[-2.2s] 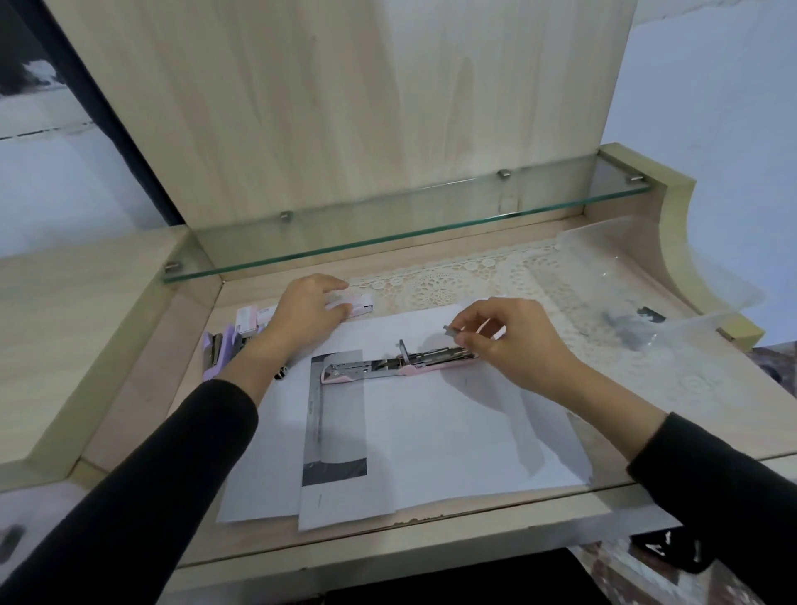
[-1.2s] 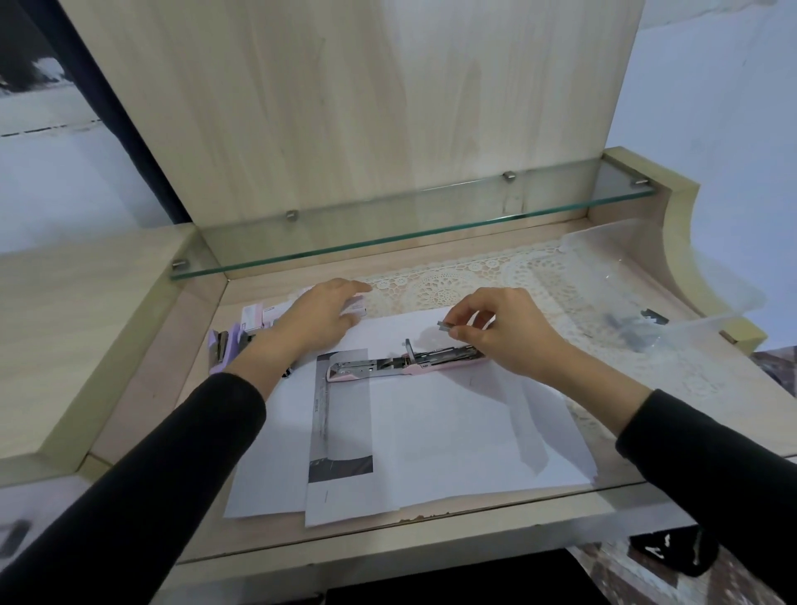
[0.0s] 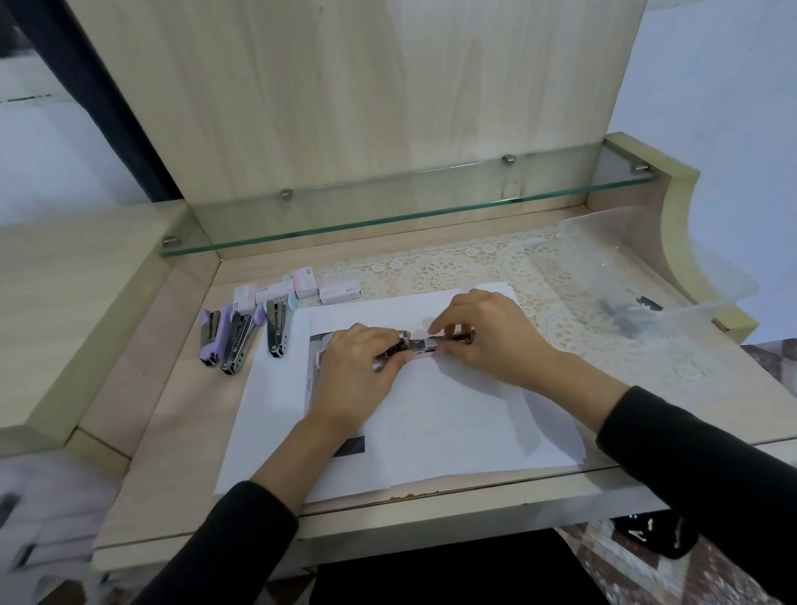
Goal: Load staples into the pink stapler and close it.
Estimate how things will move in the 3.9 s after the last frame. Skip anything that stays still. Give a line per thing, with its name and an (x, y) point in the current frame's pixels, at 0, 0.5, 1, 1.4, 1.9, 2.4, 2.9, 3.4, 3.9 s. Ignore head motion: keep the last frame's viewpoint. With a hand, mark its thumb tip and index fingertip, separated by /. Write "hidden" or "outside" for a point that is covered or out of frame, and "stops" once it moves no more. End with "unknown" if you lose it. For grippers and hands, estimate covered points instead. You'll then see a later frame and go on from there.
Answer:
pink stapler: (408, 348) (407, 350) (407, 348) (410, 347) (410, 349) (424, 356) (422, 357) (395, 356) (433, 343)
left hand: (414, 348)/(404, 343) (413, 348)/(403, 342) (412, 347)/(401, 342) (412, 348)/(401, 342) (407, 339)/(408, 331) (437, 351)/(441, 340) (419, 362)/(425, 351) (342, 361)/(333, 334) (405, 328)/(421, 325)
right hand: (439, 339)/(428, 331) (439, 361)/(427, 348) (453, 354)/(437, 342) (475, 345)/(462, 332) (461, 352)/(458, 337) (457, 350)/(457, 342) (458, 350)/(456, 340) (455, 359)/(449, 341) (458, 358)/(450, 340)

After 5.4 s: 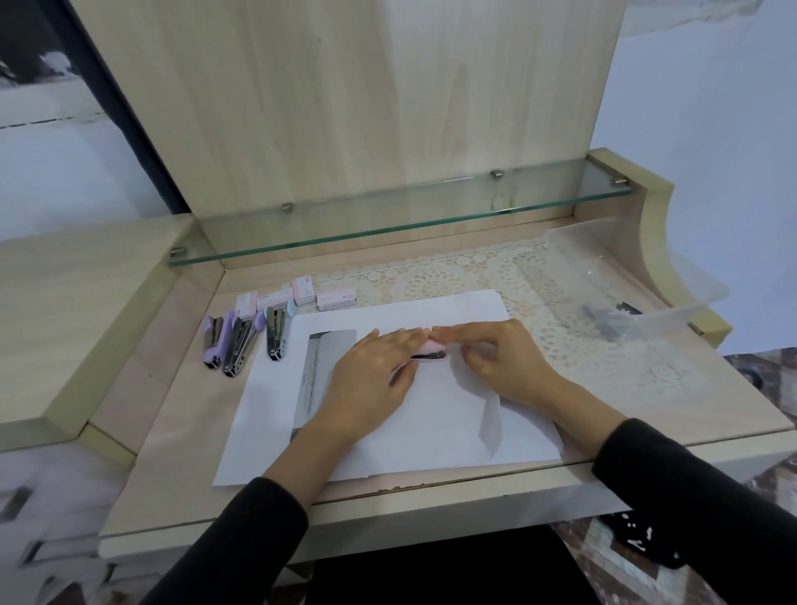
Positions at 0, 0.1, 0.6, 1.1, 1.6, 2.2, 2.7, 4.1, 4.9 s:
right hand: (465, 349)/(432, 331) (454, 355)/(438, 323) (458, 355)/(462, 360) (583, 235)/(590, 244) (600, 269)/(594, 275) (588, 317)/(578, 330) (558, 332)/(557, 346) (543, 349)/(543, 351) (636, 259)/(633, 259)

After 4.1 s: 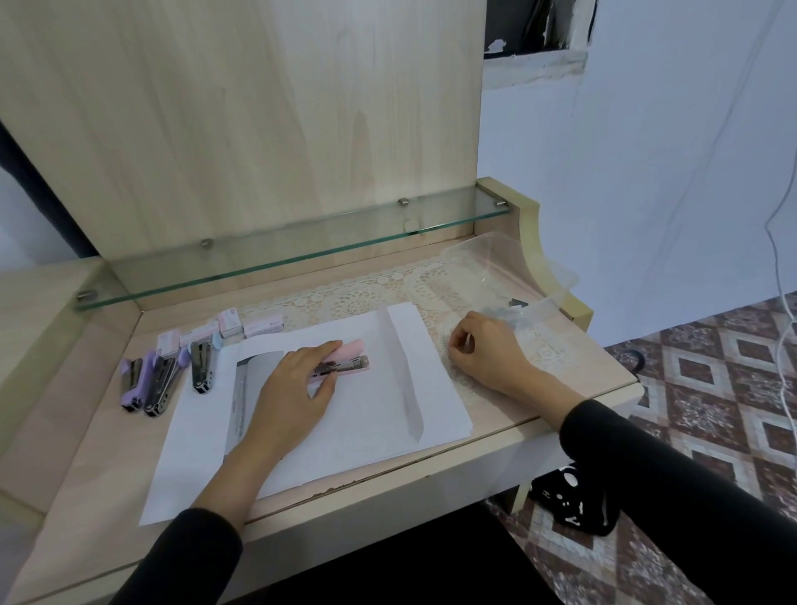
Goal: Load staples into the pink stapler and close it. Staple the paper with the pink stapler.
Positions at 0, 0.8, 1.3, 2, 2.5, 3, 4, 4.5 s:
pink stapler: (344, 359) (344, 359) (338, 359) (347, 337) (355, 310) (388, 314) (414, 317) (434, 326)
left hand: (330, 373)/(337, 341) (330, 373)/(339, 340) (331, 370)/(330, 336) (331, 351)/(336, 343) (361, 344)/(356, 332) (376, 357)/(373, 332) (365, 318)/(364, 310) (375, 313)/(376, 303)
right hand: (454, 347)/(454, 349) (513, 264)/(511, 264) (511, 261)/(499, 255) (353, 352)/(339, 311) (342, 317)/(373, 294) (390, 302)/(372, 297) (403, 340)/(405, 331) (420, 348)/(420, 340)

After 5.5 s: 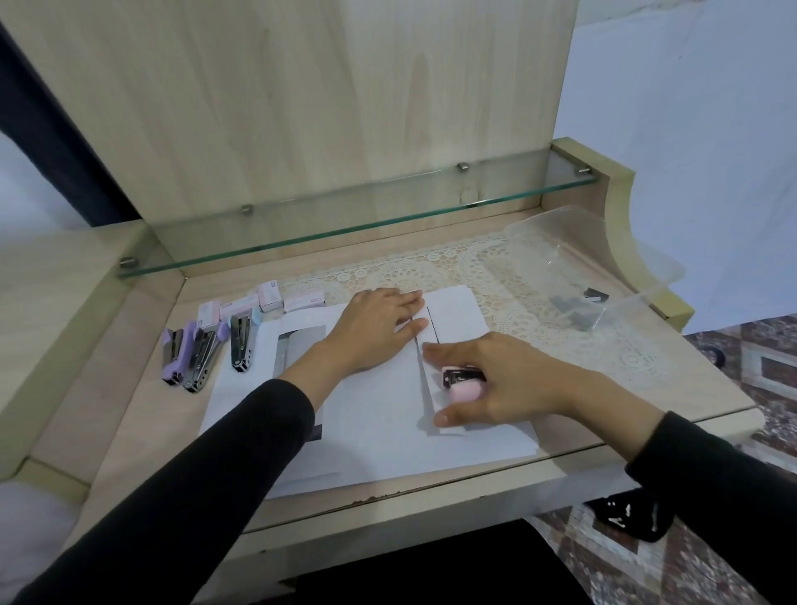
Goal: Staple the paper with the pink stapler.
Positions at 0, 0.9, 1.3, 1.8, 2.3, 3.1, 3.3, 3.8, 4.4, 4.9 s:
pink stapler: (464, 384) (497, 435) (518, 435) (499, 329) (467, 298) (461, 293) (462, 291) (459, 290) (456, 291) (467, 295)
left hand: (423, 317)/(425, 293) (430, 325)/(428, 297) (453, 365)/(413, 294) (435, 314)/(404, 271) (413, 289)/(422, 273) (426, 279)/(429, 270) (424, 280)/(429, 275) (427, 282)/(433, 272) (424, 279)/(429, 271) (401, 280)/(412, 267)
right hand: (424, 416)/(418, 353) (459, 467)/(430, 382) (478, 476)/(466, 420) (466, 335)/(481, 347) (449, 306)/(450, 289) (436, 305)/(439, 283) (437, 304)/(443, 285) (435, 299)/(444, 289) (432, 294)/(442, 289) (444, 305)/(453, 290)

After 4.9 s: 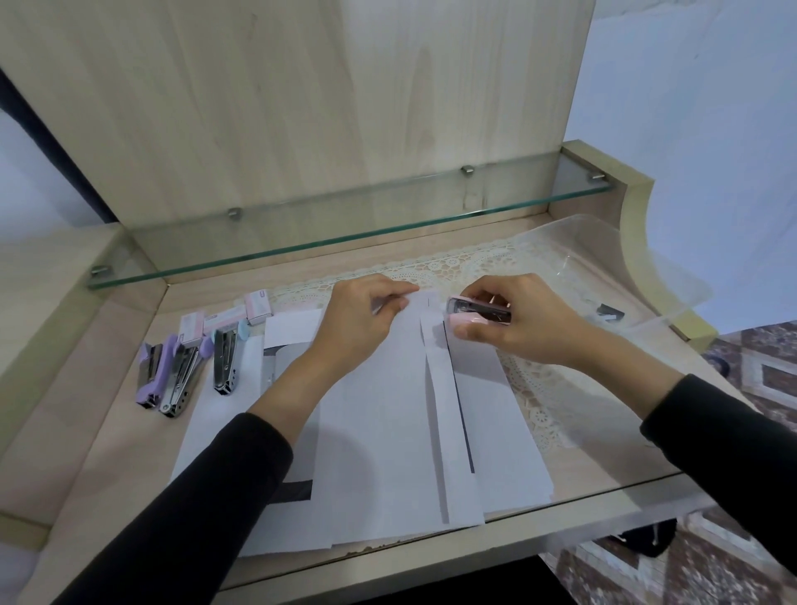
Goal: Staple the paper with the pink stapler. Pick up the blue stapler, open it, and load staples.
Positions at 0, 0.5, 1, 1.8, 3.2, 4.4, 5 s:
pink stapler: (474, 316) (492, 326) (485, 319) hidden (495, 308) stops
blue stapler: (227, 359) (227, 359) (227, 359) (227, 359) (337, 342) (373, 375) (374, 386)
left hand: (401, 294)/(413, 280) (411, 303)/(412, 278) (447, 388)/(431, 331) (315, 329)/(314, 317) (319, 356)/(325, 336) (389, 372)/(384, 359) (377, 354)/(381, 334)
right hand: (448, 325)/(458, 307) (473, 322)/(499, 333) (471, 315)/(495, 327) (427, 306)/(434, 274) (394, 370)/(386, 353) (391, 384)/(395, 372) (378, 372)/(390, 362)

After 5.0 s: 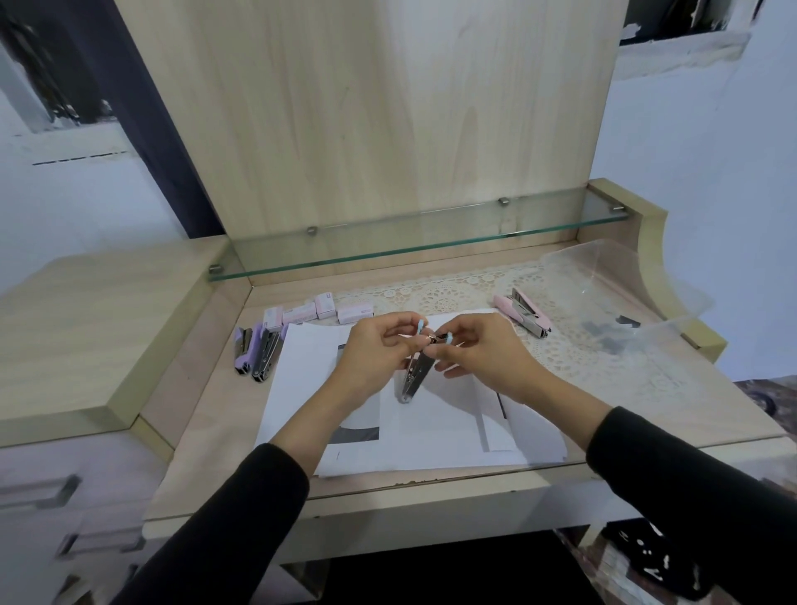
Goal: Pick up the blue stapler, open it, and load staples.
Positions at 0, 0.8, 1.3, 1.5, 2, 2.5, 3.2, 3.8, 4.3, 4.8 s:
blue stapler: (421, 362) (415, 367) (414, 383) (430, 387) (447, 394) (467, 386) (444, 389) (436, 385) (432, 373) (433, 371)
left hand: (425, 336)/(429, 321) (378, 324)/(383, 309) (431, 306)/(441, 300) (480, 327)/(481, 329) (477, 371)/(479, 367) (479, 387)/(490, 372) (457, 404)/(459, 376) (430, 370)/(438, 363) (434, 383)/(430, 363) (430, 374)/(431, 364)
right hand: (425, 351)/(434, 343) (453, 375)/(468, 363) (485, 358)/(479, 358) (501, 365)/(496, 358) (501, 374)/(498, 359) (490, 385)/(490, 370) (485, 385)/(489, 378) (483, 385)/(485, 377) (492, 373)/(487, 363) (486, 370)/(470, 366)

